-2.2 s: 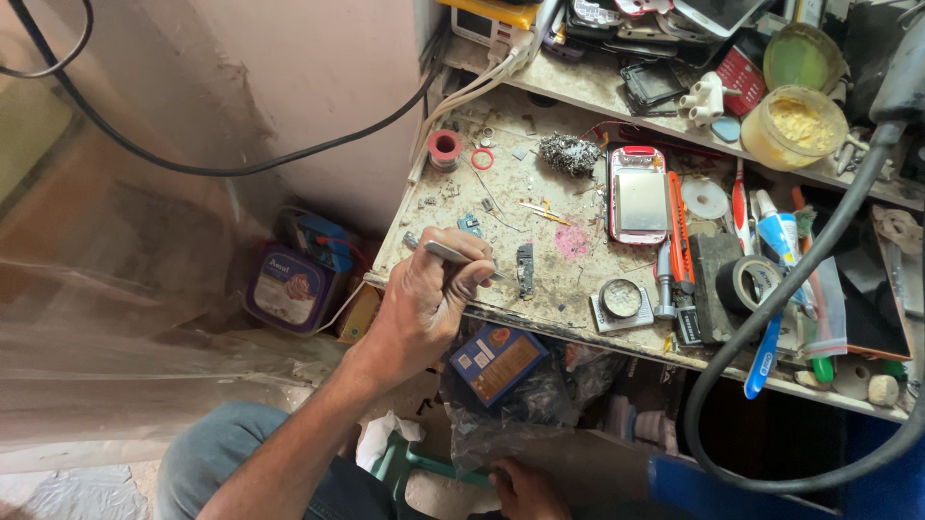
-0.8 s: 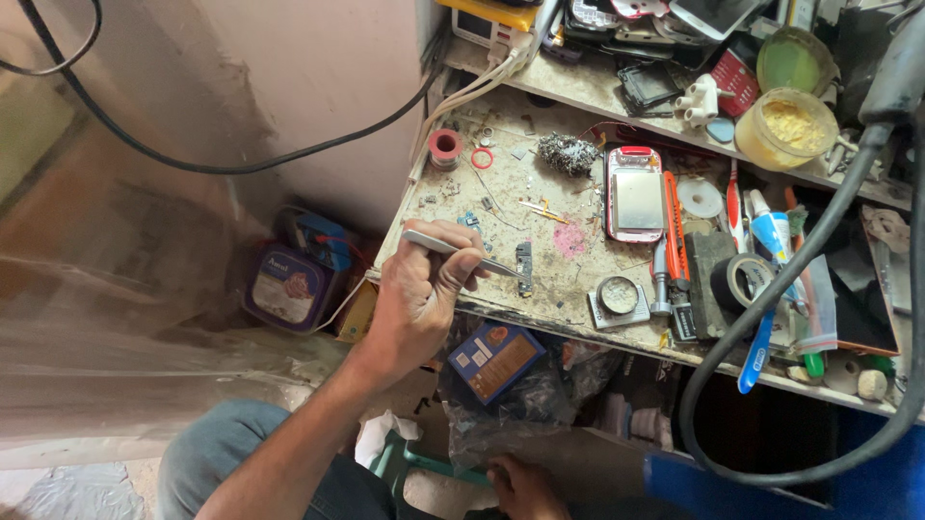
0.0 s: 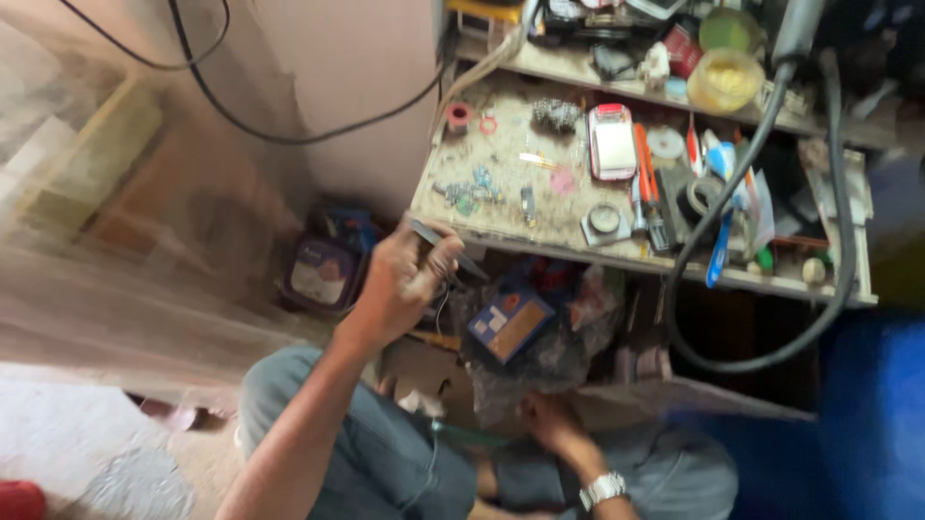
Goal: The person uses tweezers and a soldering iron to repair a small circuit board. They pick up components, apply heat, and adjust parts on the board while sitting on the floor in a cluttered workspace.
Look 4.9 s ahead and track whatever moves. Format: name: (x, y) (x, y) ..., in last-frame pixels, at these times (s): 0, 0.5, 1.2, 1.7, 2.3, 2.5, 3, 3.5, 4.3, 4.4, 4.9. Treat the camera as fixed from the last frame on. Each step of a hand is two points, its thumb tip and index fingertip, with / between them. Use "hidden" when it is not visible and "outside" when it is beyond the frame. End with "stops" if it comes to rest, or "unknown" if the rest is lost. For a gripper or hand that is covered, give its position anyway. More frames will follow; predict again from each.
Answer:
metal tweezers: (448, 250) hidden hidden hidden hidden hidden hidden hidden hidden hidden (472, 398)
small narrow circuit board: (528, 204) (528, 204) (528, 204) (528, 204) (528, 204) (528, 204) (528, 204) (528, 204) (551, 200) (550, 228) (531, 410)
left hand: (451, 248)/(442, 243) (478, 366)/(484, 351) (484, 380)/(472, 372) (482, 384)/(476, 386) (484, 397)/(478, 396) (485, 398)/(479, 398) (480, 400)/(481, 397) (480, 393)/(478, 391) (490, 376)/(504, 364) (497, 362)/(509, 351) (501, 421)/(501, 393)
right hand: (505, 403)/(514, 399) (501, 415)/(507, 400) (505, 419)/(514, 406) (508, 420)/(516, 413) (511, 422)/(515, 404) (510, 421)/(515, 401) (510, 420)/(518, 405) (574, 253)/(579, 248) (562, 209)/(561, 196) (571, 247)/(567, 231) (555, 424)/(550, 407)

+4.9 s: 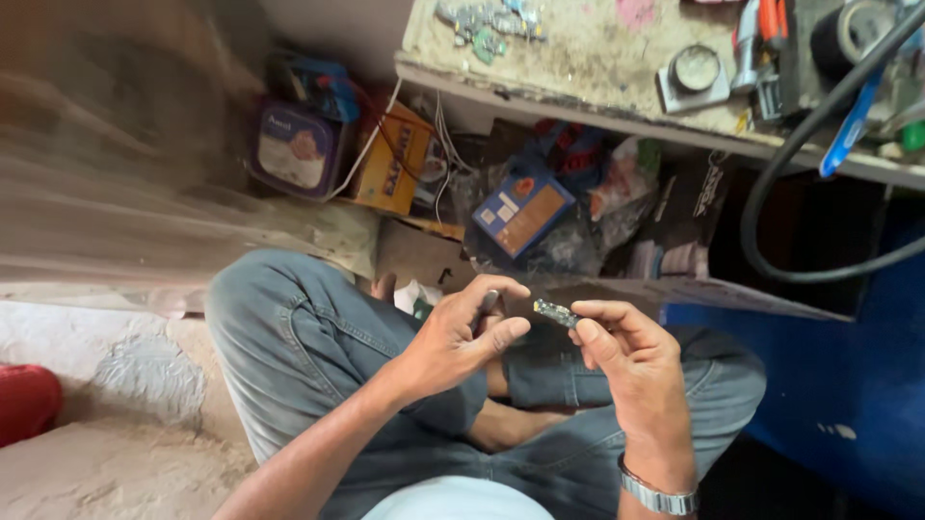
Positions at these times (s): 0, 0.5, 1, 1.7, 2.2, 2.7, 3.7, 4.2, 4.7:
metal tweezers: (490, 302) (488, 315) (489, 318) stops
small narrow circuit board: (555, 312) (541, 327) (543, 330) stops
left hand: (524, 328)/(524, 296) (520, 334)/(520, 309) (519, 338)/(520, 314) (521, 342)/(525, 319) (521, 342)/(523, 318) (522, 342)/(520, 317) (521, 344)/(519, 321) stops
right hand: (583, 329)/(577, 309) (564, 341)/(560, 319) (557, 351)/(560, 323) stops

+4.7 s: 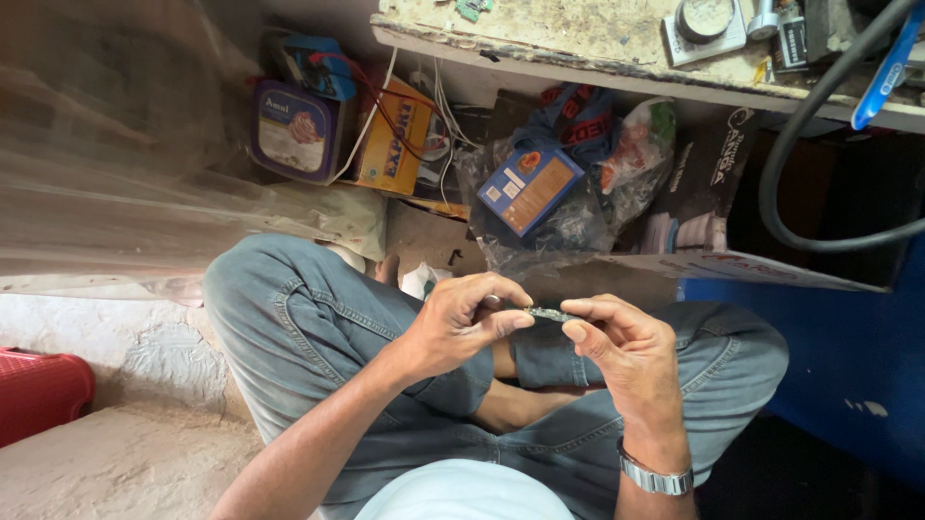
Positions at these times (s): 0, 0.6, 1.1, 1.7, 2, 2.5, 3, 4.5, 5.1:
metal tweezers: (491, 302) (500, 333) (502, 333) (500, 333) (501, 332) (502, 331) (506, 338) stops
left hand: (525, 322)/(521, 303) (539, 352)/(533, 328) stops
right hand: (568, 328)/(567, 305) (573, 313)/(561, 282) stops

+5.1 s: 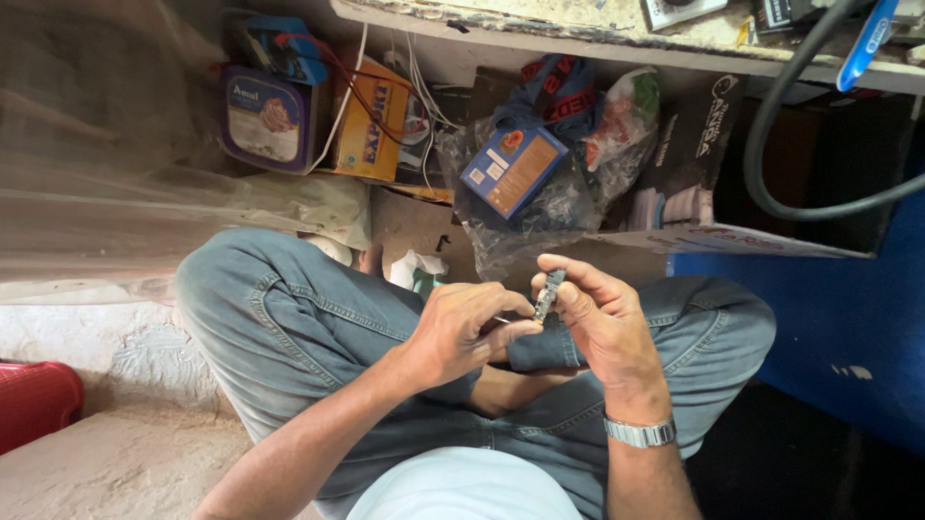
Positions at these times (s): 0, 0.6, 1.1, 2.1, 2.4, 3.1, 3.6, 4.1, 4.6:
metal tweezers: (499, 321) (500, 324) (500, 324) (447, 141) (451, 149) outside outside outside outside
small narrow circuit board: (548, 295) (548, 294) (548, 294) outside outside outside stops
left hand: (534, 332)/(526, 310) (534, 332)/(525, 311) (533, 331)/(524, 310) (477, 129)/(479, 114) (475, 142)/(476, 126) outside outside outside outside
right hand: (565, 288)/(545, 260) (565, 287)/(546, 259) (565, 288)/(546, 260) outside outside (628, 149)/(623, 122) (573, 224)/(569, 210) (550, 225)/(544, 211) (623, 190)/(624, 172)

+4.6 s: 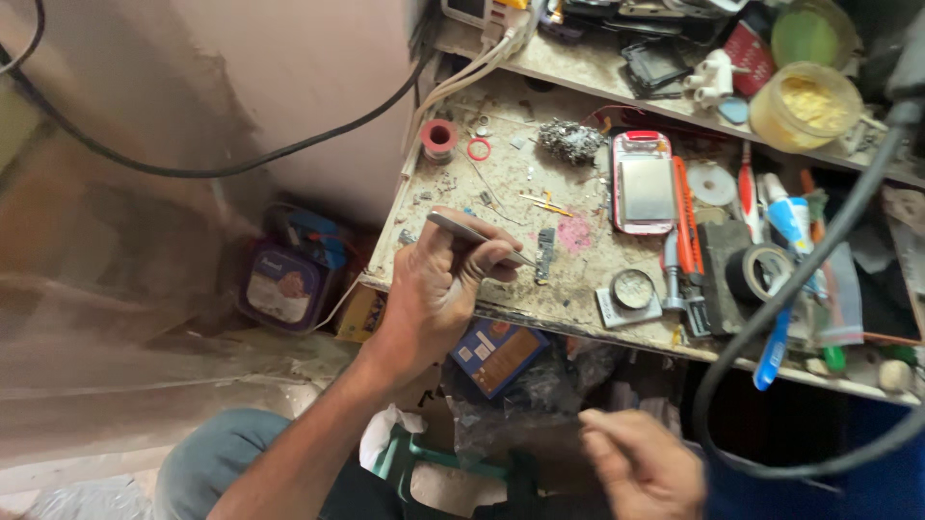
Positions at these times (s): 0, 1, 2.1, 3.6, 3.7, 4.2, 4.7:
grey rectangular stone block: (724, 276) (729, 260) (764, 246) (556, 228) stops
black tape roll: (760, 273) (780, 260) hidden (764, 270) stops
right hand: (596, 436)/(596, 418) (723, 293)/(751, 283) (764, 288)/(807, 262) (623, 449)/(620, 435) (617, 444)/(616, 431) (606, 440)/(606, 426) (602, 442)/(602, 428)

